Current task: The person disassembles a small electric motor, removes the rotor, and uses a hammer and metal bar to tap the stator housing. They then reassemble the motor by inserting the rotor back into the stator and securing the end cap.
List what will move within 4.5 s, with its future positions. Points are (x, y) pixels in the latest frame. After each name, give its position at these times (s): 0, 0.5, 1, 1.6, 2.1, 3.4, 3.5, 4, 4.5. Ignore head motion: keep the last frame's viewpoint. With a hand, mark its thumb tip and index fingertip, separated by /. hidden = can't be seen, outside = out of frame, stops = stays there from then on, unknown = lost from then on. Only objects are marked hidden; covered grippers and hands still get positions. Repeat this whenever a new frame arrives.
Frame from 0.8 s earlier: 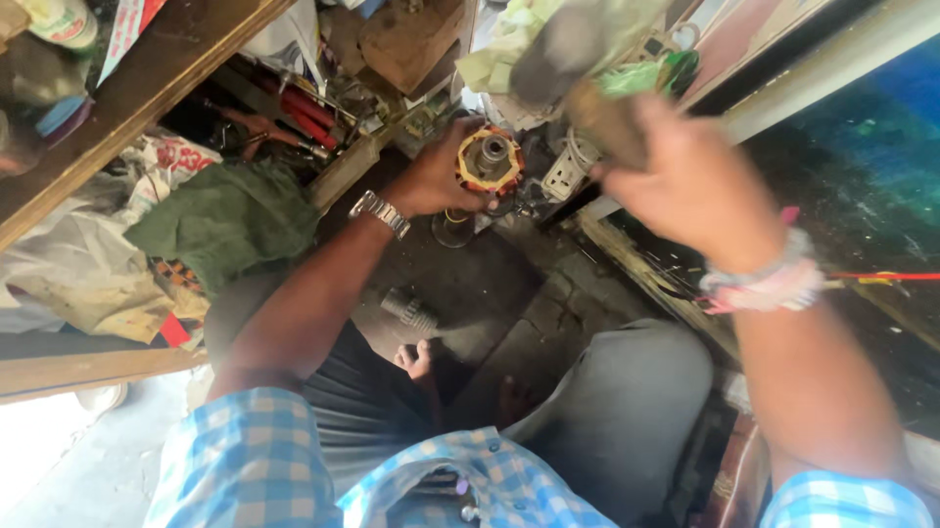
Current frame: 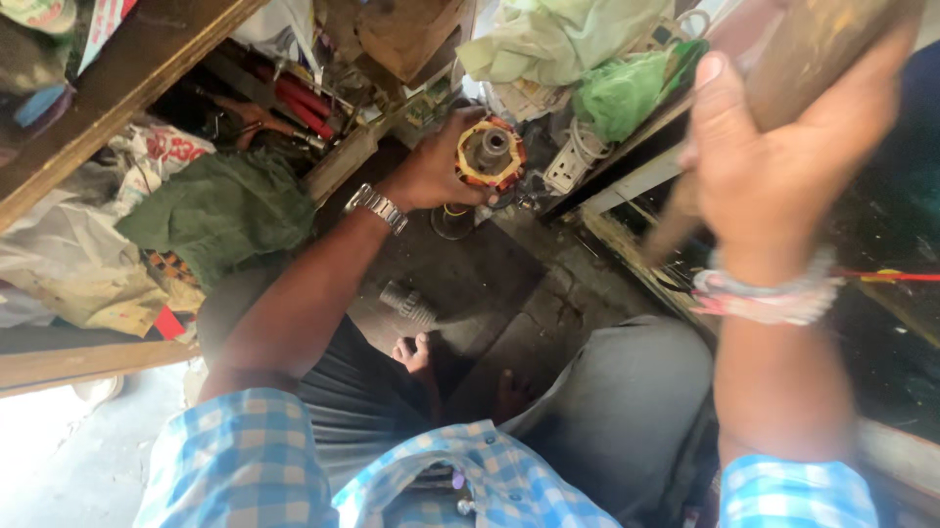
wooden-handled hammer: (786, 88) (612, 242) (531, 288) (506, 291) (504, 293) (495, 294) (493, 292) (298, 182) (225, 141)
short metal tube: (495, 144) (495, 144) (495, 144) (490, 134) (491, 121) hidden hidden hidden hidden
left hand: (488, 198)/(480, 111) (485, 193)/(481, 108) (485, 190)/(486, 108) (492, 153)/(494, 124) (492, 139)/(495, 107) (292, 50)/(272, 23) (340, 84)/(328, 67) (521, 195)/(530, 159) (419, 114)/(420, 60)
right hand: (683, 89)/(722, 62) (586, 258)/(589, 218) (485, 300)/(500, 296) (469, 302)/(500, 295) (470, 302)/(498, 294) (507, 292)/(516, 289) (519, 293)/(522, 289) (393, 247)/(396, 216) (480, 250)/(482, 240)

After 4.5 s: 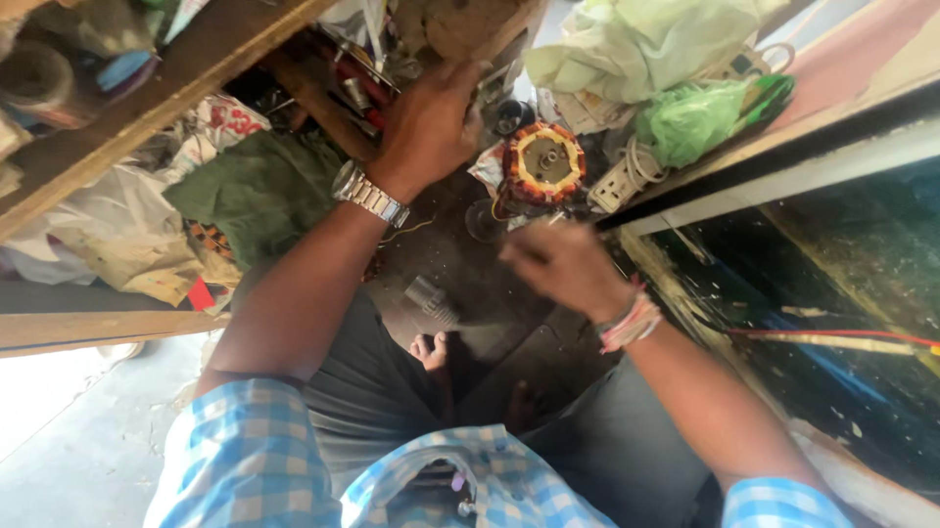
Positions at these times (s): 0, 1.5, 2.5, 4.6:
motor stator with red and yellow windings: (545, 163) (540, 166) (557, 167) (588, 181)
left hand: (476, 115)/(486, 61) (449, 279)/(471, 267) (293, 98)/(310, 73) unknown
right hand: (517, 259)/(520, 249) (514, 200)/(558, 119) (529, 201)/(571, 125) (646, 157)/(582, 141)

